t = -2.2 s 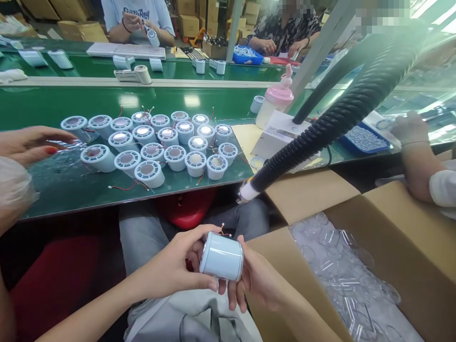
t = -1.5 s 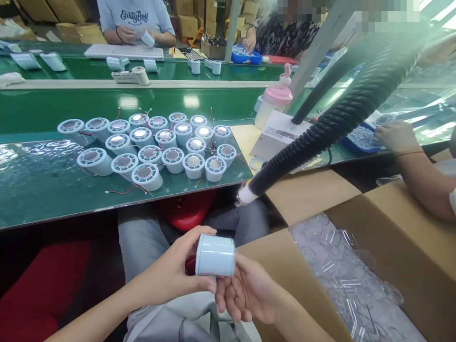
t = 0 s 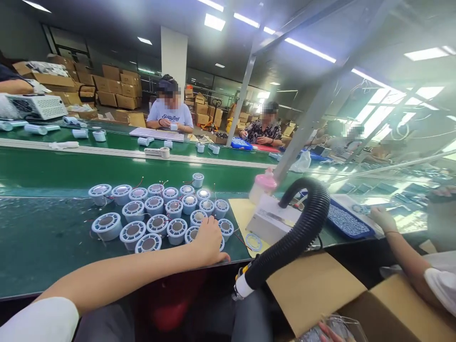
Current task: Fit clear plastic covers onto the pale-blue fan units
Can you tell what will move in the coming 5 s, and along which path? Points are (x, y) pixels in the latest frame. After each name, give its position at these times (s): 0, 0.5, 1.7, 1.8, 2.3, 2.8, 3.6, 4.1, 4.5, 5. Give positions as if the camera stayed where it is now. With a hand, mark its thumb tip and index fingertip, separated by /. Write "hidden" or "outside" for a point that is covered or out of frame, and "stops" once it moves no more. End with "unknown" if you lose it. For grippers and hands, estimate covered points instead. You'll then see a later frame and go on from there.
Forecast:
pale-blue fan unit: (217, 244) (192, 331) outside outside outside outside (230, 300) outside outside outside
clear plastic cover: hidden outside outside outside outside outside (236, 308) outside outside outside
left hand: (233, 258)/(217, 238) (203, 289)/(208, 309) outside/(213, 319) outside/(213, 319) outside/(218, 329) outside/(218, 318) (234, 304)/(232, 275) outside/(223, 312) outside/(223, 331) outside

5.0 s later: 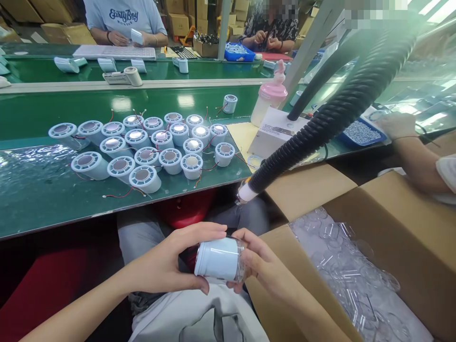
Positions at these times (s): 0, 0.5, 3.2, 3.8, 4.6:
pale-blue fan unit: (217, 259) (218, 257) (196, 92) stops
pale-blue fan unit: (192, 165) (192, 165) (200, 227) (210, 233) (215, 241)
clear plastic cover: (228, 260) (229, 259) (196, 95) stops
left hand: (208, 293)/(225, 234) (208, 286)/(226, 241) (207, 202)/(213, 216) (219, 245)/(220, 222) (215, 254)/(220, 221)
right hand: (240, 249)/(233, 247) (236, 229)/(221, 282) unknown

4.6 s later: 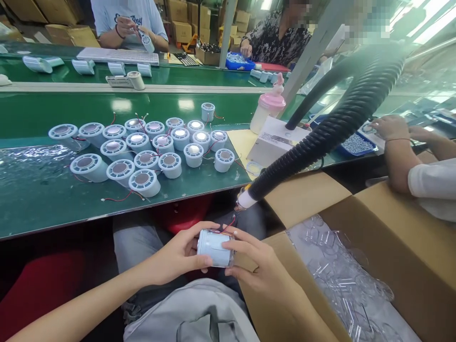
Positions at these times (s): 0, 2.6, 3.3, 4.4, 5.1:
pale-blue fan unit: (145, 182) (160, 208) (192, 251) (204, 248) (206, 257)
clear plastic cover: hidden (228, 244) (213, 246) (216, 249) (217, 259)
left hand: (214, 261)/(219, 227) (157, 186)/(167, 194) (199, 244)/(205, 250) (204, 262)/(211, 227) (201, 290)/(213, 232)
right hand: (228, 269)/(221, 245) (240, 249)/(226, 243) (211, 260)/(201, 257) (219, 267)/(213, 244) (219, 280)/(218, 243)

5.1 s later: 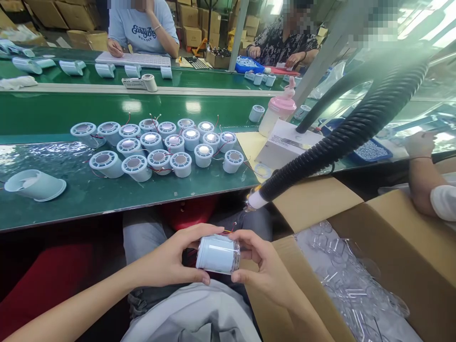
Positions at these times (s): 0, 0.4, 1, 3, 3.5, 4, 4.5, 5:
pale-blue fan unit: (216, 254) (215, 255) (215, 258) (188, 98) stops
pale-blue fan unit: (181, 164) (181, 164) (181, 164) (181, 164) (182, 165) (200, 193) (211, 243) (218, 244)
clear plastic cover: (227, 256) (225, 257) (225, 260) (188, 101) stops
clear plastic cover: hidden hidden hidden hidden hidden (249, 244) (230, 248) (229, 246)
left hand: (211, 285)/(223, 230) (209, 285)/(221, 230) (206, 289)/(222, 235) (186, 106)/(182, 103) (194, 174)/(182, 163) (205, 198)/(207, 190) (215, 241)/(222, 239) (218, 266)/(229, 229)
right hand: (229, 276)/(228, 240) (233, 261)/(229, 241) (233, 235)/(223, 250) unknown

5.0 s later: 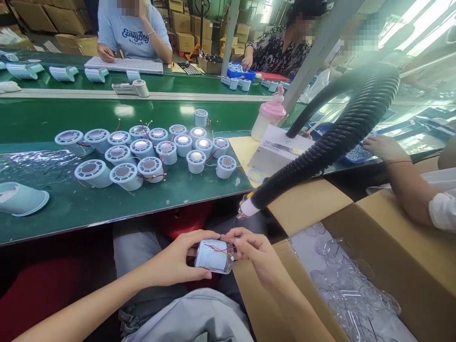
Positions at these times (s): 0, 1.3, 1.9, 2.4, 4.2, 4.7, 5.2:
pale-blue fan unit: (212, 256) (213, 266) (213, 270) (213, 272) (182, 109) stops
pale-blue fan unit: (151, 169) (151, 169) (151, 169) (151, 169) (151, 169) (146, 170) (166, 215)
clear plastic cover: (222, 257) (224, 267) (224, 272) (224, 273) (182, 111) stops
left hand: (212, 279)/(222, 239) (207, 298)/(219, 240) (204, 305)/(221, 245) (205, 299)/(222, 252) (180, 120)/(176, 115) (165, 175)/(150, 162) (159, 201)/(167, 200)
right hand: (234, 237)/(238, 259) (231, 275)/(227, 252) (232, 246)/(225, 256) (233, 242)/(222, 292) unknown

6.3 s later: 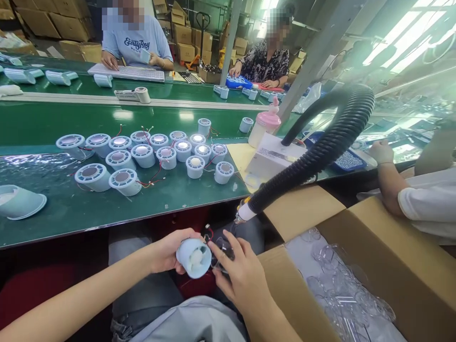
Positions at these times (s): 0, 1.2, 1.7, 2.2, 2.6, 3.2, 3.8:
pale-blue fan unit: (194, 257) (199, 259) (211, 259) (210, 263) (211, 267) (213, 266) (213, 273)
clear plastic cover: (222, 255) (220, 256) (221, 261) (221, 264) (222, 269) (223, 268) (223, 275)
left hand: (206, 242)/(208, 252) (209, 258)/(211, 257) (211, 285)/(219, 244) (210, 287)/(217, 240) (207, 293)/(216, 237) (205, 294)/(217, 242) (202, 303)/(219, 246)
right hand: (221, 268)/(208, 244) (213, 270)/(213, 270) (226, 250)/(234, 265) (220, 288)/(220, 260) (221, 289)/(222, 255) (229, 271)/(225, 252) (231, 250)/(227, 265)

